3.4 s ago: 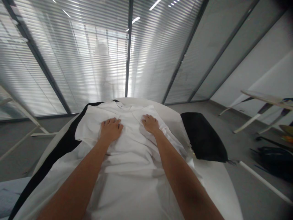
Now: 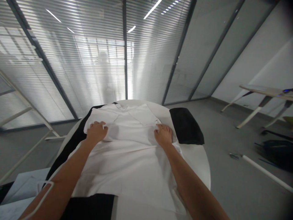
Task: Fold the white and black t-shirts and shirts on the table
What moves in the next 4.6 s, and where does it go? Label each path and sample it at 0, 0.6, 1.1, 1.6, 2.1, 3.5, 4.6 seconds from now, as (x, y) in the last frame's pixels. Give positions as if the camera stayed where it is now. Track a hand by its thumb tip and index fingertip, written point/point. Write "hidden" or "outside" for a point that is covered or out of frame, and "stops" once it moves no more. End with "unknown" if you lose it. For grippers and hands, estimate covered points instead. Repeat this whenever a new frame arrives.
white t-shirt: (128, 150) (130, 148) (127, 146) (127, 147) (126, 147) (126, 143) (122, 141)
left hand: (108, 126)/(107, 124) (116, 128)/(113, 127) (116, 128)/(114, 126) (116, 126)/(114, 125) (119, 121)/(123, 120) (127, 116)/(129, 109) (116, 110)/(113, 102)
right hand: (157, 130)/(157, 124) (158, 119)/(161, 122) (149, 115)/(149, 113) (136, 124)/(134, 119) (132, 130)/(130, 123) (132, 130)/(129, 123) (128, 128)/(124, 125)

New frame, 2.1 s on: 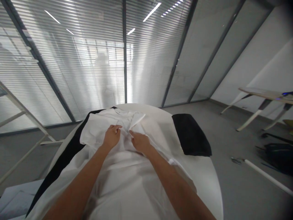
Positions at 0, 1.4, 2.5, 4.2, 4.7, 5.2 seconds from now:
white t-shirt: (126, 158) (126, 153) (122, 153) (108, 155) (110, 151) (112, 153)
left hand: (119, 129)/(122, 127) (127, 123)/(129, 114) (116, 116)/(112, 107) (92, 118)/(89, 112) (94, 119)/(92, 114) (97, 121)/(99, 120)
right hand: (133, 138)/(130, 131) (132, 139)/(129, 130) (129, 138)/(124, 135) (112, 135)/(108, 134) (123, 134)/(119, 129) (135, 130)/(129, 128)

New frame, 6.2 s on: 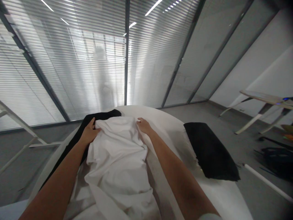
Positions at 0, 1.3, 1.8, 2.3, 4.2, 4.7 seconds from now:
white t-shirt: (117, 165) (120, 163) (124, 162) (126, 163) (141, 168) (144, 159)
left hand: (102, 129)/(94, 118) (106, 127)/(102, 127) (110, 133)/(111, 121) (112, 136)/(108, 128) (131, 138)/(133, 130) (131, 129)/(127, 122)
right hand: (137, 122)/(137, 119) (140, 117)/(140, 117) (145, 113)/(145, 113) (149, 123)/(149, 119) (165, 133)/(163, 130) (162, 146)/(164, 140)

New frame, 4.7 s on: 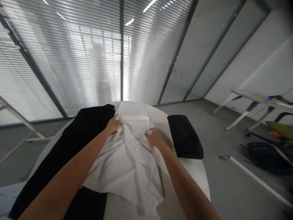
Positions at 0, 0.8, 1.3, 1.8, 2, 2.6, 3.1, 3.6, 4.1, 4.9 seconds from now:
white t-shirt: (130, 145) (136, 148) (133, 147) (136, 144) (136, 144) (135, 143) (135, 143) (136, 146) (136, 145) (135, 152)
left hand: (121, 120)/(118, 115) (123, 148)/(126, 144) (114, 148)/(119, 139) (127, 161)/(128, 154) (129, 169)/(133, 154) (122, 150)/(124, 142) (118, 144)/(121, 140) (124, 159)/(128, 151) (126, 173)/(132, 163) (128, 169)/(133, 160)
right hand: (146, 134)/(149, 130) (160, 142)/(156, 138) (144, 151)/(143, 140) (151, 143)/(151, 135) (150, 150)/(146, 137) (150, 151)/(146, 144) (145, 167)/(143, 171) (148, 148)/(147, 150) (153, 148)/(153, 139) (141, 163)/(140, 152)

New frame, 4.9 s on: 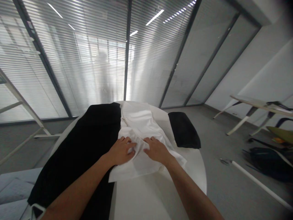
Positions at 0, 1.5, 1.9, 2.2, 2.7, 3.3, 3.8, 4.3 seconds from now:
left hand: (135, 152)/(138, 146) (133, 146)/(135, 142) (132, 140)/(136, 137) (125, 134)/(128, 132) (127, 134)/(126, 125) (125, 135)/(124, 126) (127, 137)/(128, 132) (128, 142)/(131, 142)
right hand: (145, 150)/(144, 141) (148, 141)/(144, 136) (139, 147)/(134, 137) (142, 163)/(139, 150) (129, 157)/(126, 146) (127, 190)/(119, 155) (143, 171)/(126, 167) (143, 177)/(139, 185)

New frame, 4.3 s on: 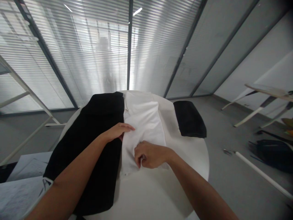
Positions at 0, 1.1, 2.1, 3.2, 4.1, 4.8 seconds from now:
white t-shirt: (143, 130) (143, 132) (145, 135) stops
left hand: (131, 130)/(134, 130) (133, 134)/(135, 134) (131, 128)/(131, 123) (130, 105)/(130, 106) unknown
right hand: (145, 162)/(141, 169) (158, 131)/(160, 128) (160, 135)/(163, 136) (158, 129)/(161, 129) (157, 132)/(157, 125) (157, 131)/(156, 126)

